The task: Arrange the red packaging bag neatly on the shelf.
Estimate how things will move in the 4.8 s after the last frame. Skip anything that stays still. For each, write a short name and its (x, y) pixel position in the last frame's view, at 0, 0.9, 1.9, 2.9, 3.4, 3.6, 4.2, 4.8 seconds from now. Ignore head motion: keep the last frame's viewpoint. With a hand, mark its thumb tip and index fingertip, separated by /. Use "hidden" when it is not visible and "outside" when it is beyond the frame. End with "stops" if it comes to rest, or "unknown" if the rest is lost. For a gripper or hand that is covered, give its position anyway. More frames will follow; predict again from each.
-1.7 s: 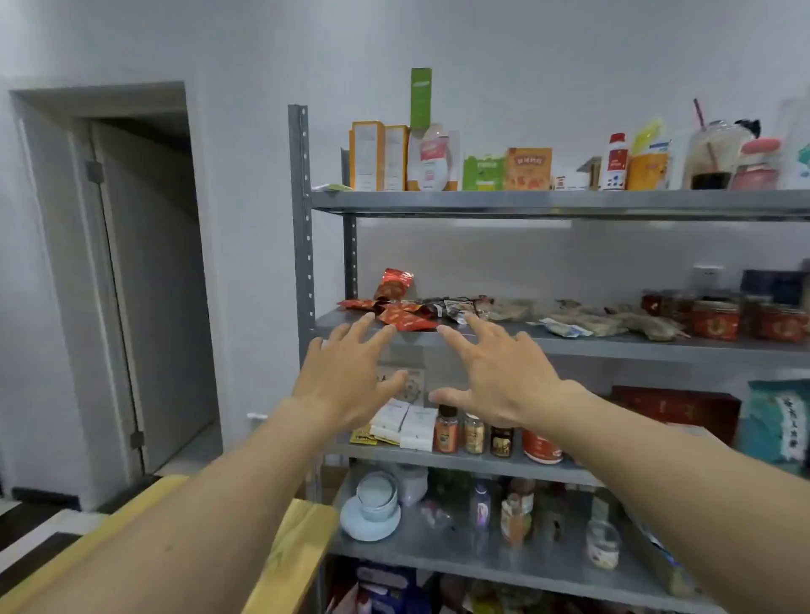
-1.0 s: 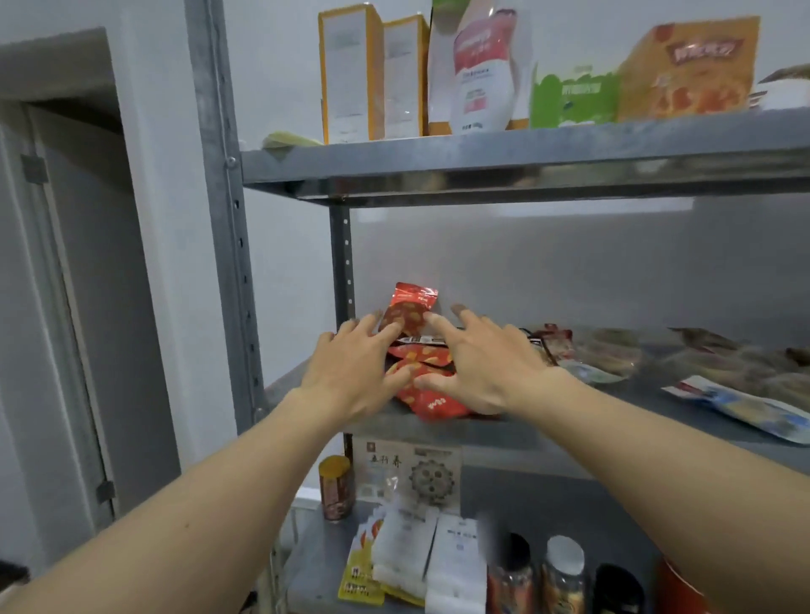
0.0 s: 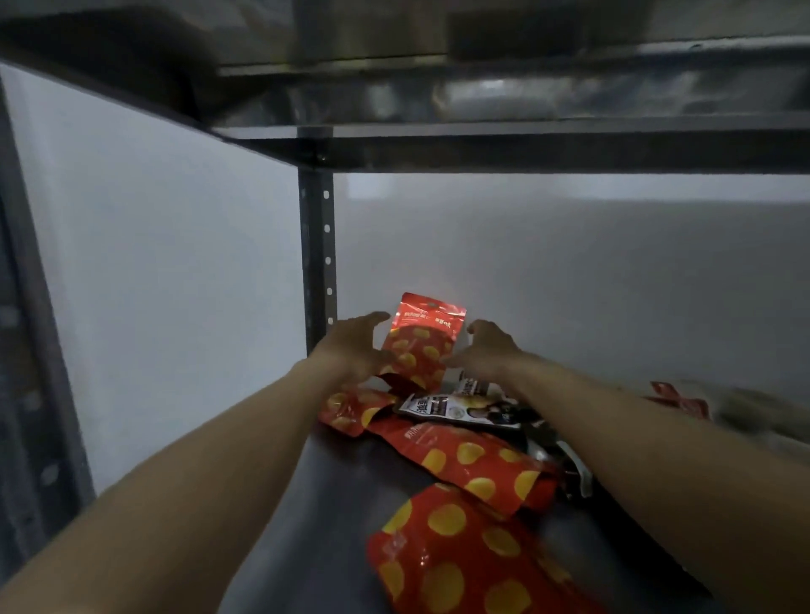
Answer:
red pouch with yellow chestnut pattern: (421, 341) (404, 333) (409, 333) (409, 333) (409, 333) (409, 333) hidden hidden
red pouch with yellow chestnut pattern: (354, 409) (354, 409) (367, 423) (346, 379) (393, 361) (404, 357) (401, 350) (398, 353)
black and white chestnut pouch: (458, 408) (458, 408) (476, 424) (554, 399) stops
left hand: (404, 355)/(389, 311) (392, 375)/(374, 334) (383, 390)/(353, 384) (349, 385)/(286, 339) (383, 375)/(360, 333) (392, 371)/(370, 331) (386, 366)/(373, 329) (389, 368)/(351, 332)
right hand: (440, 358)/(461, 339) (406, 365)/(434, 340) (448, 403)/(485, 406) (357, 415)/(383, 363) (402, 389)/(418, 358) (412, 385)/(426, 357) (411, 380)/(428, 356) (420, 380)/(448, 342)

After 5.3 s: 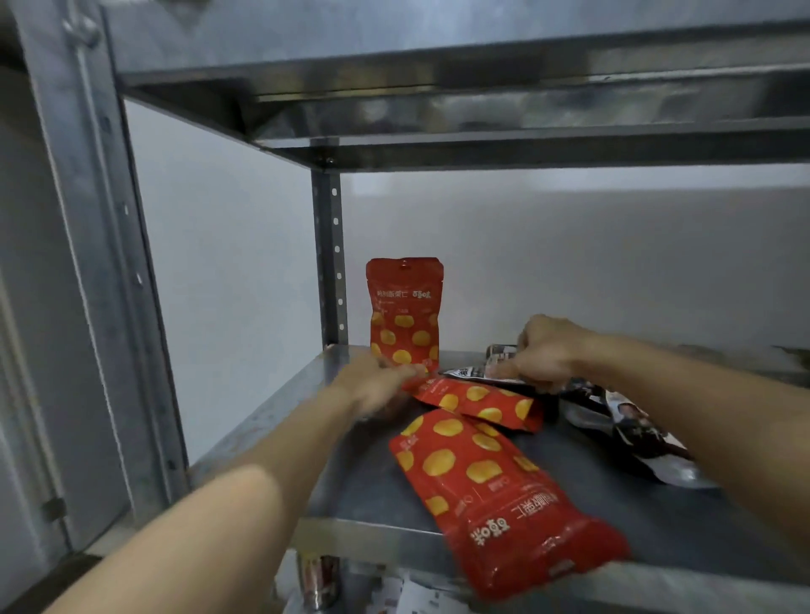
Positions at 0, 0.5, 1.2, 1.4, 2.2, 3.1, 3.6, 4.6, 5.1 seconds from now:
red pouch with yellow chestnut pattern: (472, 400) (468, 382) (469, 359) (470, 353) (447, 330) (394, 328) (391, 330) (344, 284) (344, 284)
red pouch with yellow chestnut pattern: (494, 500) (494, 500) (494, 500) (494, 500) (494, 500) (494, 500) (494, 500) (489, 491) (504, 473)
left hand: (428, 358)/(414, 373) (455, 374)/(444, 366) (466, 367)/(452, 329) (461, 363)/(443, 315) (428, 347)/(414, 304) (386, 337)/(371, 302) (389, 340)/(373, 305) (447, 451)/(433, 411) (464, 467)/(432, 379)
right hand: (481, 374)/(525, 371) (480, 376)/(514, 397) (468, 375)/(495, 394) (471, 388)/(491, 387) (443, 378)/(458, 353) (392, 366)/(416, 341) (397, 369)/(420, 346) (438, 444)/(490, 417) (442, 465)/(445, 371)

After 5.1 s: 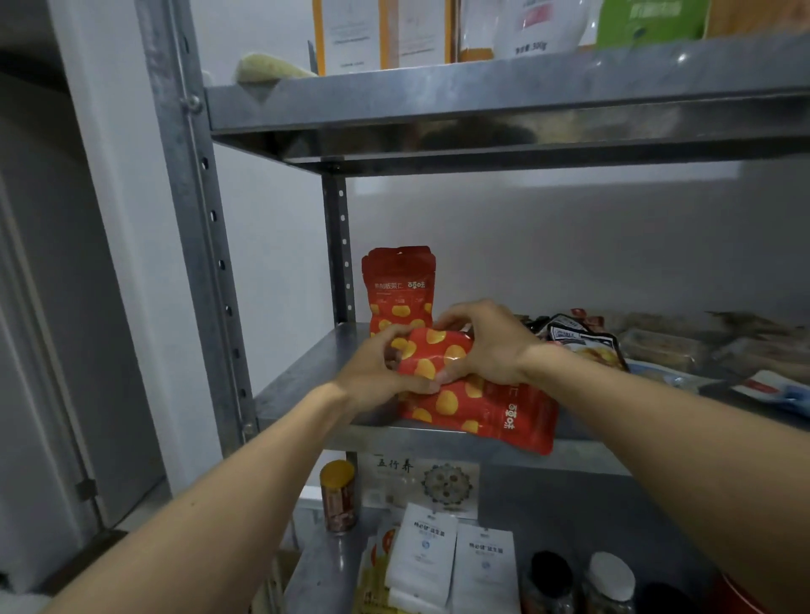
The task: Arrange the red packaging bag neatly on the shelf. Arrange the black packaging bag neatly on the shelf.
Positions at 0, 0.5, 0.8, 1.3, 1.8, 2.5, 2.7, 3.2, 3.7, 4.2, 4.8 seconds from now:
red pouch with yellow chestnut pattern: (471, 386) (421, 329) (434, 310) (413, 323) (401, 327) stops
left hand: (443, 383)/(422, 331) (401, 347)/(366, 332) (413, 343)/(380, 324) (404, 362)/(388, 341) (401, 362)/(385, 335) (397, 362)/(382, 334) (397, 363)/(382, 334) (396, 364)/(381, 335) (382, 362)/(358, 328) (459, 389)/(437, 322) (512, 348)/(483, 298)
right hand: (429, 380)/(431, 324) (469, 309)/(499, 323) (424, 330)/(435, 324) (413, 340)/(431, 319) (406, 343)/(416, 319) (406, 343)/(416, 320) (408, 343)/(417, 322) (408, 344)/(418, 326) (408, 371)/(453, 323) (503, 417)/(522, 338) (523, 363)/(527, 310)

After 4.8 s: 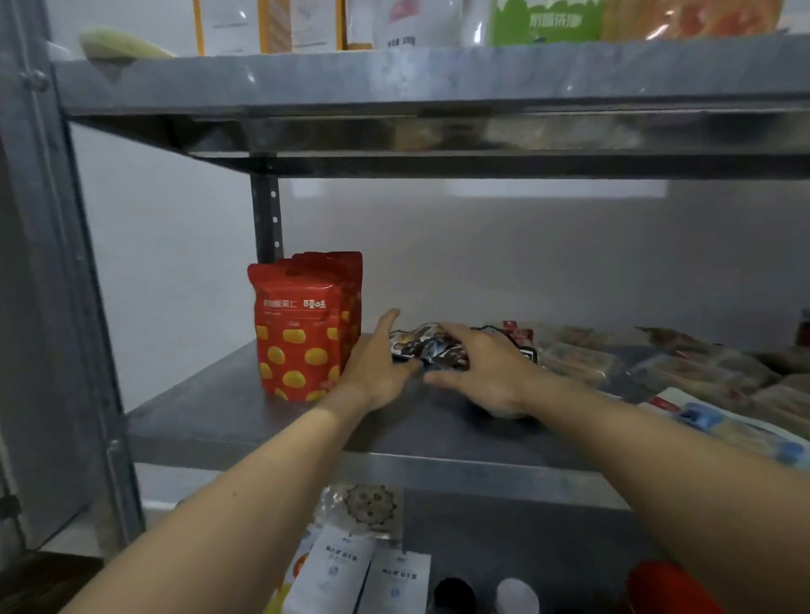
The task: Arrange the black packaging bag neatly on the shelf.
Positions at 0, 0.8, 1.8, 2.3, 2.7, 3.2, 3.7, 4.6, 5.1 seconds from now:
black and white chestnut pouch: (411, 343) (413, 335) (436, 306) (435, 303) (435, 302) (439, 301) (436, 278) stops
black and white chestnut pouch: (453, 333) (453, 333) (453, 333) (453, 333) (453, 333) (453, 333) (453, 333) (458, 336) (462, 310)
left hand: (419, 359)/(396, 306) (412, 342)/(379, 318) (430, 327)/(412, 307) (429, 326)/(412, 306) (429, 326)/(407, 301) (433, 317)/(406, 295) (467, 333)/(451, 337) (463, 337)/(451, 319) (460, 339)/(451, 319)
right hand: (422, 375)/(438, 320) (419, 339)/(440, 339) (433, 334)/(443, 315) (434, 335)/(444, 318) (437, 335)/(447, 312) (471, 327)/(475, 308) (485, 327)/(499, 323) (460, 340)/(462, 319) (470, 321)/(473, 300)

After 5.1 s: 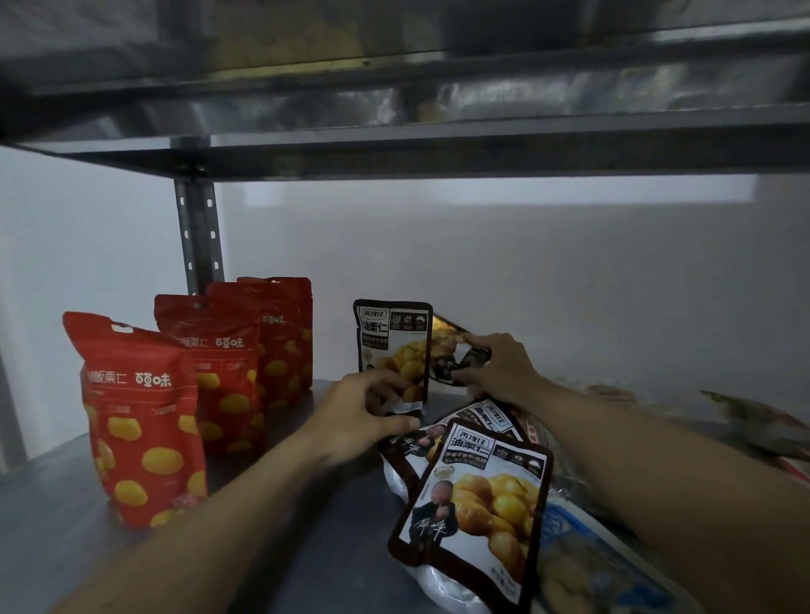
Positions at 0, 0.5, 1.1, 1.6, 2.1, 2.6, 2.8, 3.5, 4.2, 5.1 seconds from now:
black and white chestnut pouch: (453, 351) (498, 286) (403, 314) (375, 358) (390, 377) (382, 379) (384, 378) (367, 383) (375, 319) (375, 319)
black and white chestnut pouch: (475, 513) (475, 513) (475, 513) (475, 513) (475, 513) (475, 513) (475, 513) (486, 531) (457, 482) (354, 417)
left hand: (420, 417)/(412, 382) (419, 391)/(411, 372) (409, 375)/(394, 343) (369, 409)/(357, 368) (373, 426)/(366, 395) (366, 432)/(362, 401) (366, 430)/(362, 399) (348, 459)/(332, 423) (426, 595)/(400, 483) (343, 485)/(339, 435)
right hand: (450, 376)/(459, 345) (494, 320)/(525, 292) (389, 391)/(467, 316) (355, 417)/(397, 386) (385, 436)/(411, 411) (377, 439)/(402, 416) (379, 439)/(405, 414) (411, 443)/(463, 409) (462, 541)/(515, 481) (364, 503)/(395, 479)

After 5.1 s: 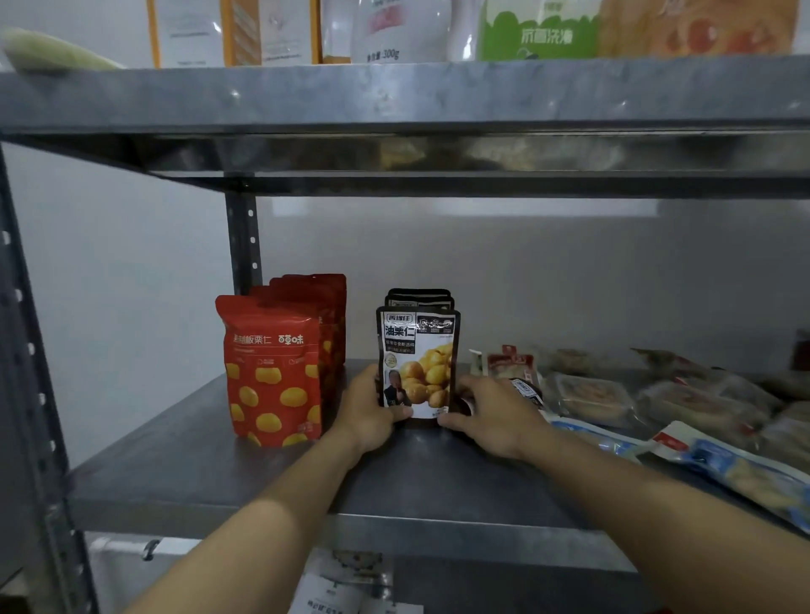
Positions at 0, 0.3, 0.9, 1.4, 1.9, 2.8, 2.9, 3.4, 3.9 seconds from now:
black and white chestnut pouch: (418, 363) (416, 361) (421, 361) (422, 312) stops
black and white chestnut pouch: (521, 394) (475, 409) (493, 424) (499, 425) (509, 413) (414, 379) (416, 378) (425, 381) (424, 383)
left hand: (409, 413)/(404, 379) (407, 410)/(403, 375) (413, 408)/(408, 377) (427, 396)/(412, 397) (500, 445)/(472, 397) (393, 430)/(386, 415) (397, 426)/(393, 412) (401, 427)/(400, 416) (392, 434)/(379, 402)
right hand: (434, 415)/(448, 402) (456, 410)/(456, 395) (479, 431)/(478, 414) (499, 405)/(512, 399) (505, 442)/(525, 416) (401, 451)/(426, 403) (404, 451)/(428, 408) (412, 449)/(433, 409) (409, 456)/(447, 398)

